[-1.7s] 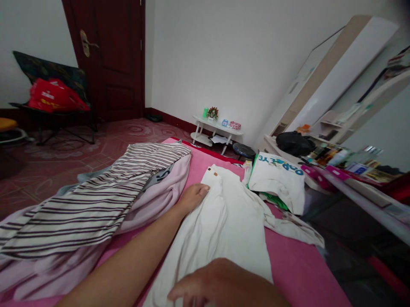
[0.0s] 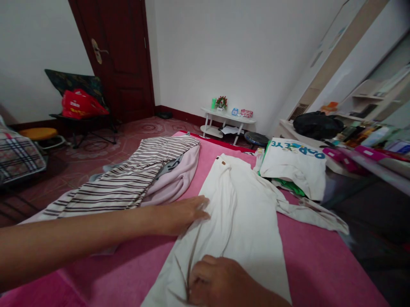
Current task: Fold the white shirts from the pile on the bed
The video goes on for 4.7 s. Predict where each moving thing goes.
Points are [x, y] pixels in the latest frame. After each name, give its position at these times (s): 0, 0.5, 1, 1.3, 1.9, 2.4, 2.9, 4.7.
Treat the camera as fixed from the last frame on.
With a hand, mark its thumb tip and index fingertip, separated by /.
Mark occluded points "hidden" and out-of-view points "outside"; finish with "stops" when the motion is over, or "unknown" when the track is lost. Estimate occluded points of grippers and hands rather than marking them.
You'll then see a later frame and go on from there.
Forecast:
white long-sleeved shirt: [232, 223] [235, 231] [233, 228] [233, 224] [231, 227] [232, 223] [236, 213] [241, 221]
left hand: [190, 223]/[214, 219] [174, 293]/[180, 301] [197, 245]/[195, 232] [193, 266]/[196, 231] [189, 239]/[177, 241] [201, 254]/[205, 254] [219, 184]/[225, 180] [219, 194]/[221, 184]
right hand: [192, 306]/[196, 303] [203, 300]/[194, 274] [220, 244]/[223, 252] [222, 247]/[221, 237] [241, 250]/[238, 249] [225, 264]/[218, 250] [221, 251]/[217, 248] [354, 205]/[355, 208]

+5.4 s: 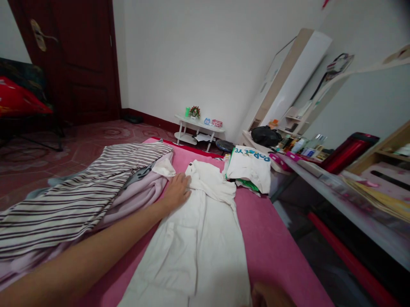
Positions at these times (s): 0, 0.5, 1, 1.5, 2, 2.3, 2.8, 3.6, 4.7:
white long-sleeved shirt: [202, 226] [201, 226] [192, 220] [194, 210] [201, 211] [198, 217] [192, 224] [188, 219] [192, 218]
left hand: [189, 190]/[190, 178] [192, 159]/[195, 158] [180, 147]/[183, 148] [194, 175]/[194, 174] [203, 191]/[201, 192] [202, 191]/[201, 192] [193, 188]/[196, 188] [166, 157]/[166, 153] unknown

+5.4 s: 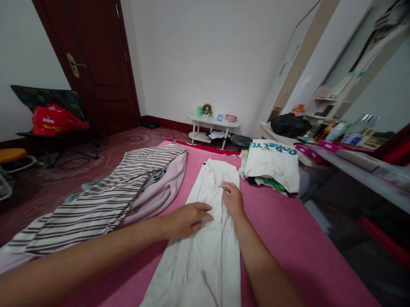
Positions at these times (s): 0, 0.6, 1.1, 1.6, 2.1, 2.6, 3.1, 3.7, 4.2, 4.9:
white long-sleeved shirt: [210, 229] [205, 230] [207, 229] [214, 216] [215, 213] [213, 208] [215, 213] [215, 211] [215, 210] [217, 176]
left hand: [201, 224]/[214, 220] [158, 251]/[190, 253] [165, 286]/[190, 285] unknown
right hand: [225, 191]/[219, 187] [240, 243]/[216, 224] [212, 292]/[201, 281] [235, 205]/[232, 197] [240, 197]/[239, 189] [216, 192]/[214, 183] [217, 183]/[218, 177] [227, 181]/[235, 176] [226, 181]/[228, 176] [239, 179]/[238, 179]

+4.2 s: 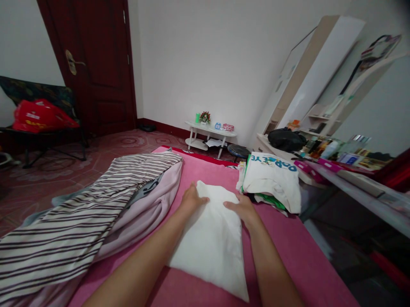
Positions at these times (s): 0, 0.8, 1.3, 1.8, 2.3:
white long-sleeved shirt: [211, 235] [215, 191] [216, 199] [219, 203] [222, 213]
left hand: [209, 198]/[200, 183] [191, 191]/[196, 190] [205, 189]/[200, 189] [218, 209]/[225, 201] [210, 202]/[213, 200]
right hand: [225, 199]/[227, 193] [238, 197]/[237, 196] [231, 211]/[226, 202] [226, 192]/[225, 191] [219, 199]/[222, 193]

